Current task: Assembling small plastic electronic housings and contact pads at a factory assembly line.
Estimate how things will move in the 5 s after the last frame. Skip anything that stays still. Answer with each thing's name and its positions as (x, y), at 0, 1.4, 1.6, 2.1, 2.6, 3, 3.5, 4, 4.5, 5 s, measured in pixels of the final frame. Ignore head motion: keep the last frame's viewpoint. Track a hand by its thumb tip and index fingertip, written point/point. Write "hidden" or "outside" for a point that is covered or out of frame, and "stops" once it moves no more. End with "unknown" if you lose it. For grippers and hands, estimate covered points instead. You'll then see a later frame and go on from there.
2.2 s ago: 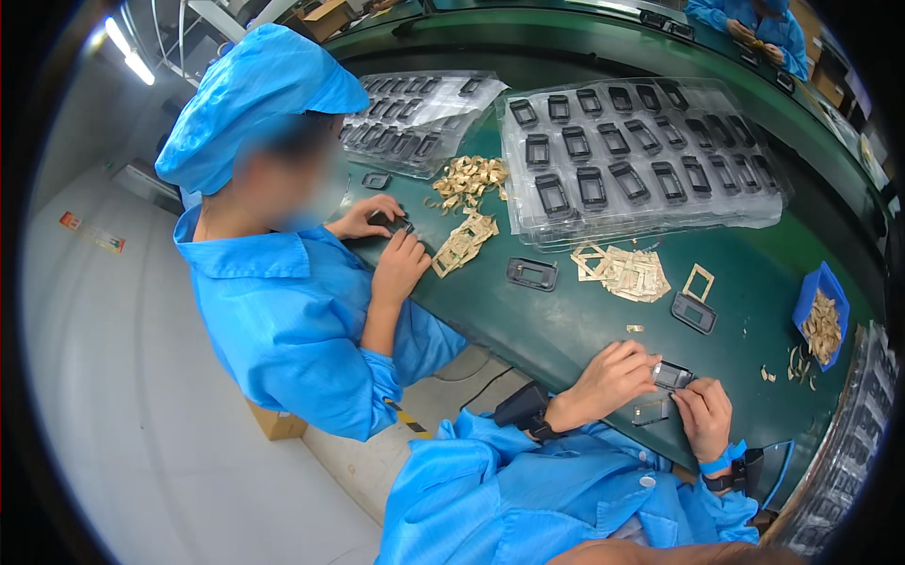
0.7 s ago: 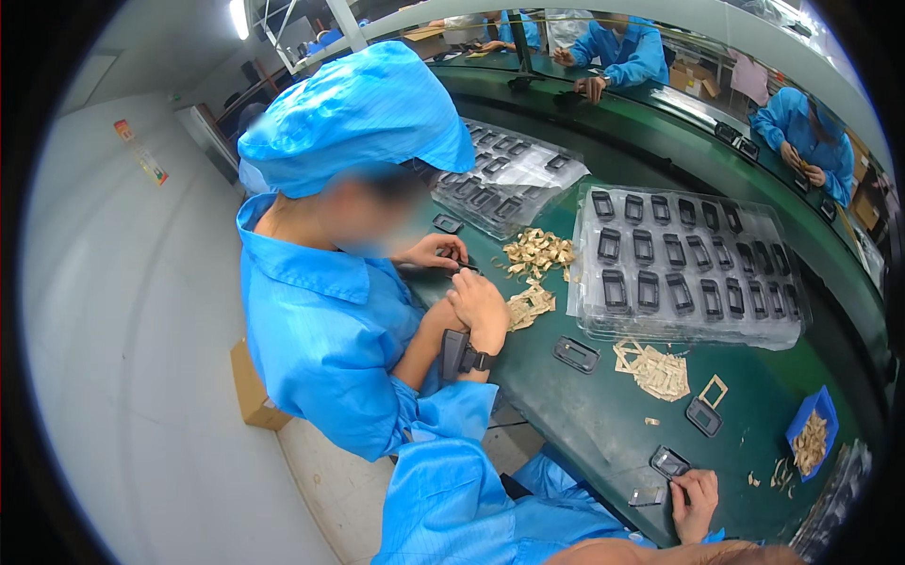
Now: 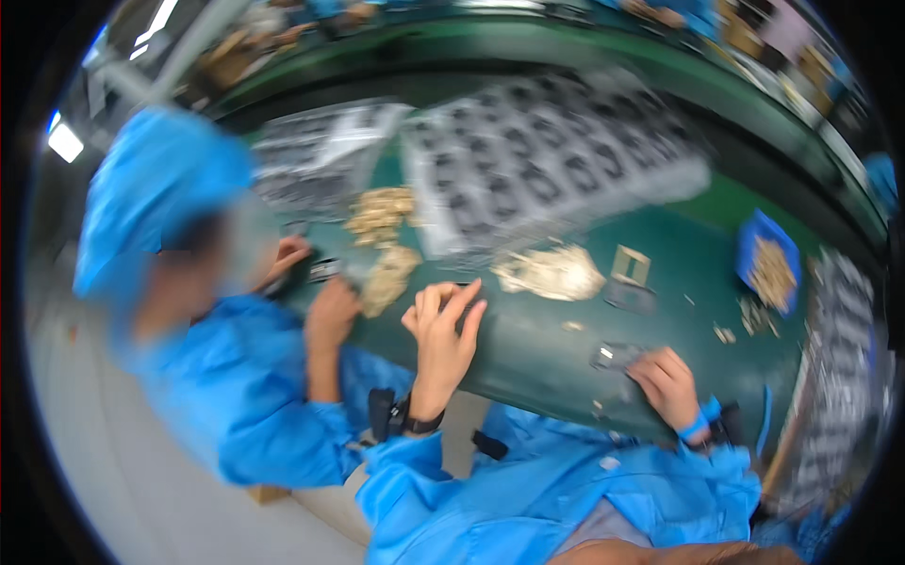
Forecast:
thin adhesive frame with tan backing: (608, 408) (623, 356) (618, 343) (614, 353) (590, 334) (580, 327) (583, 335) stops
left hand: (482, 309)/(477, 286) (600, 370)/(604, 354) (597, 359)/(597, 347) (600, 375)/(603, 376) (585, 363)/(591, 362) (576, 351)/(586, 351) (588, 351)/(594, 349) (588, 354)/(595, 350) (578, 359)/(585, 358) (582, 358)/(590, 356)
right hand: (635, 378)/(635, 369) (632, 345)/(621, 353) (633, 340)/(623, 341) (621, 352)/(620, 347) (609, 331)/(601, 311) (598, 358)/(597, 341) (606, 355)/(604, 343) (605, 353)/(603, 345) (594, 357)/(596, 347) (599, 359)/(603, 351)

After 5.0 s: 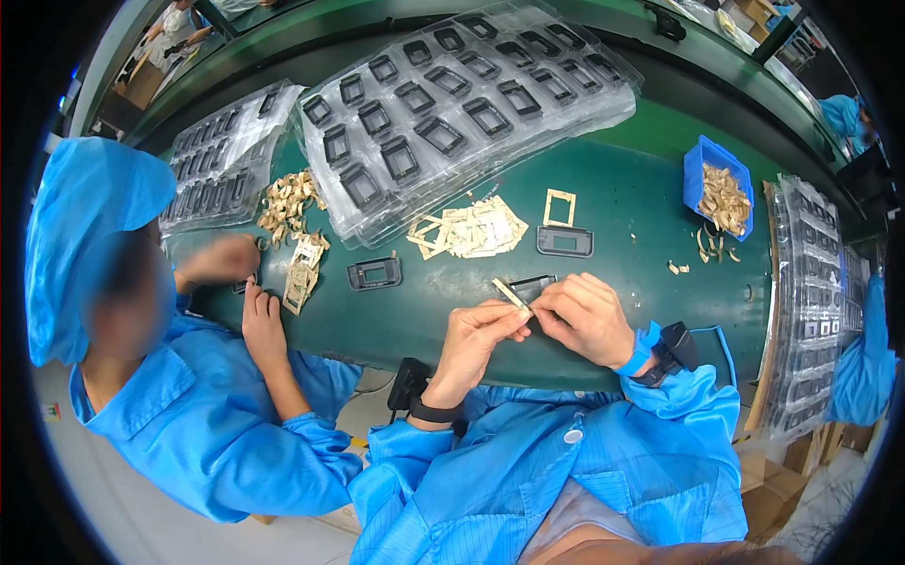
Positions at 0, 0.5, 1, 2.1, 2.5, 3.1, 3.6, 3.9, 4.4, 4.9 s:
thin adhesive frame with tan backing: (511, 295) (515, 303) (531, 323) (538, 307) (528, 309) (504, 313) (508, 313) (524, 315) (562, 350) (562, 367)
left hand: (522, 315)/(530, 312) (520, 326)/(528, 321) (499, 333)/(514, 338) (518, 332)/(529, 319) (514, 336)/(525, 330) (489, 331)/(502, 326) (491, 335)/(503, 330) (502, 329)/(517, 328) (515, 346)/(533, 344) (533, 357)/(546, 361)
right hand: (540, 315)/(543, 306) (546, 314)/(546, 307) (745, 199)/(741, 190) (548, 310)/(546, 314) (541, 316)/(537, 319) (517, 328)/(516, 320) (511, 341)/(512, 328) (534, 339)/(531, 335) (703, 224)/(705, 216) (637, 244)/(643, 238)

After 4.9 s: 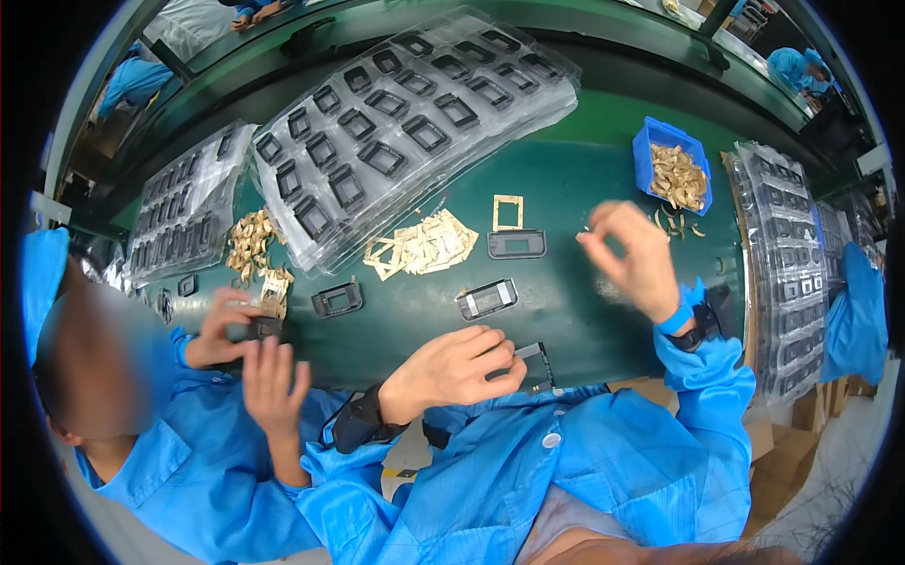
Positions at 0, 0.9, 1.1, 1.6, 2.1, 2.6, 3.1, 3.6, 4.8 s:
thin adhesive frame with tan backing: (532, 367) (547, 341) (559, 314) (544, 329) (503, 350) stops
black plastic housing: (516, 244) (516, 244) (522, 242) (499, 353) stops
left hand: (501, 361)/(514, 364) (512, 310)/(540, 286) (510, 258)/(514, 217) (494, 375)/(487, 334) (488, 377)/(471, 353) (492, 377)/(489, 358) (491, 378)/(485, 363) (490, 379)/(491, 358) (488, 378)/(484, 368)
right hand: (592, 235)/(597, 228) (564, 335)/(568, 328) (575, 302)/(576, 302) (567, 315)/(565, 320) (525, 344)/(532, 348) (527, 345)/(534, 350) (528, 347)/(535, 352) (527, 349)/(535, 352) (534, 366)/(524, 356)

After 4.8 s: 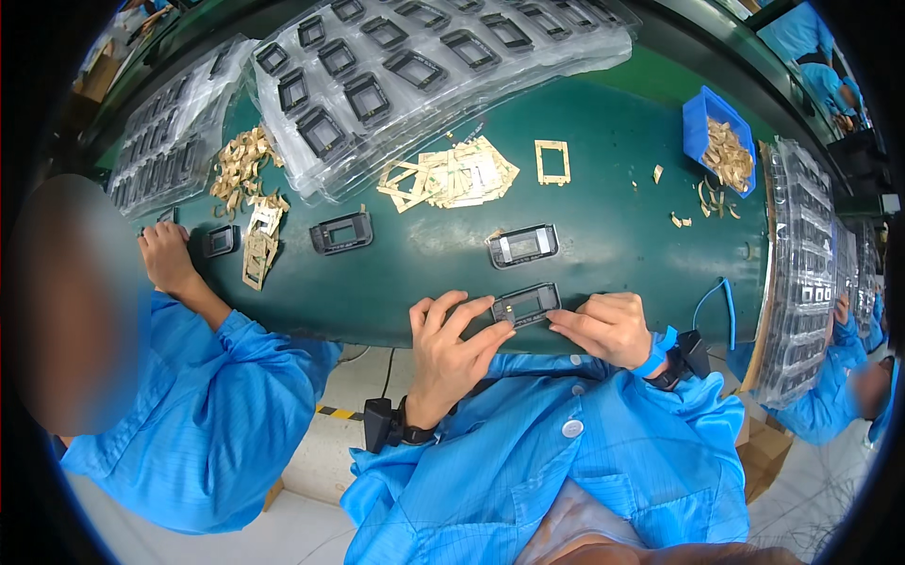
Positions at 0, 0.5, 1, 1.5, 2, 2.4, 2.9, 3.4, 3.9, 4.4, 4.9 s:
left hand: (506, 335)/(504, 323) (505, 336)/(506, 324) (507, 331)/(501, 315) (507, 331)/(501, 317) (505, 331)/(497, 316) (505, 331)/(501, 315) (506, 332)/(500, 315) (505, 332)/(499, 317) (506, 331)/(499, 316) (507, 332)/(519, 307) (523, 330)/(532, 306)
right hand: (559, 326)/(552, 315) (561, 312)/(553, 299) (558, 320)/(553, 275) (549, 320)/(543, 302) (555, 316)/(549, 278) (530, 333)/(516, 306) (526, 328)/(519, 308) (554, 315)/(546, 280) (551, 317)/(543, 283) stops

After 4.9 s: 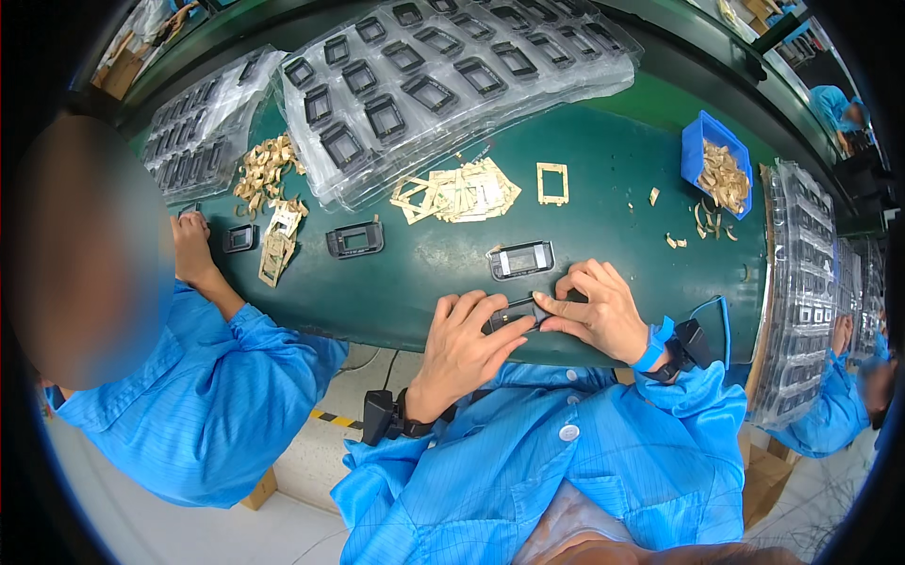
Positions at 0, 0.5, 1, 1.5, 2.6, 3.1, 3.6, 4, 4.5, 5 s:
black plastic housing: (516, 316) (520, 316) (520, 312) (517, 309) (527, 313) (528, 315) (544, 317) stops
left hand: (520, 341)/(529, 319) (529, 339)/(540, 305) (515, 344)/(532, 324) (519, 339)/(532, 318) (531, 334)/(539, 302) (537, 334)/(517, 294) (547, 337)/(547, 303) (538, 340)/(535, 310) (541, 336)/(533, 313) (544, 334)/(527, 318)
right hand: (547, 330)/(537, 297) (548, 334)/(537, 300) (546, 333)/(536, 300) (547, 333)/(538, 299) (552, 336)/(546, 289) (555, 336)/(545, 314) (562, 333)/(557, 306) (564, 333)/(559, 304) (555, 315)/(546, 305) (545, 308)/(526, 304)

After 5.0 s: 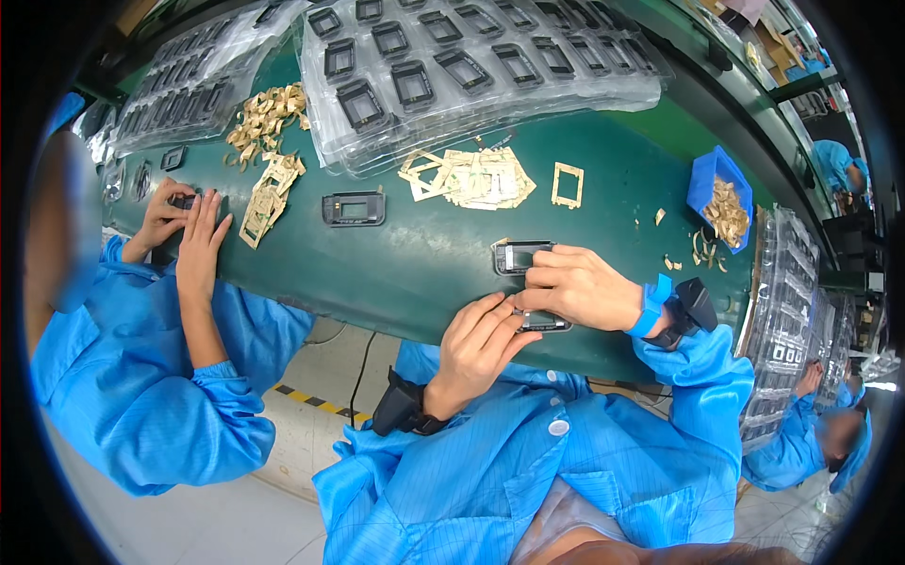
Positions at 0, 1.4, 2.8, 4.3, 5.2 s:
left hand: (532, 334)/(519, 317) (533, 330)/(529, 296) (548, 310)/(543, 301) (536, 314)/(533, 310) (547, 333)/(544, 305)
right hand: (540, 309)/(521, 302) (651, 278)/(656, 273) (565, 313)/(573, 306) (574, 314)/(576, 302) (567, 337)/(571, 308)

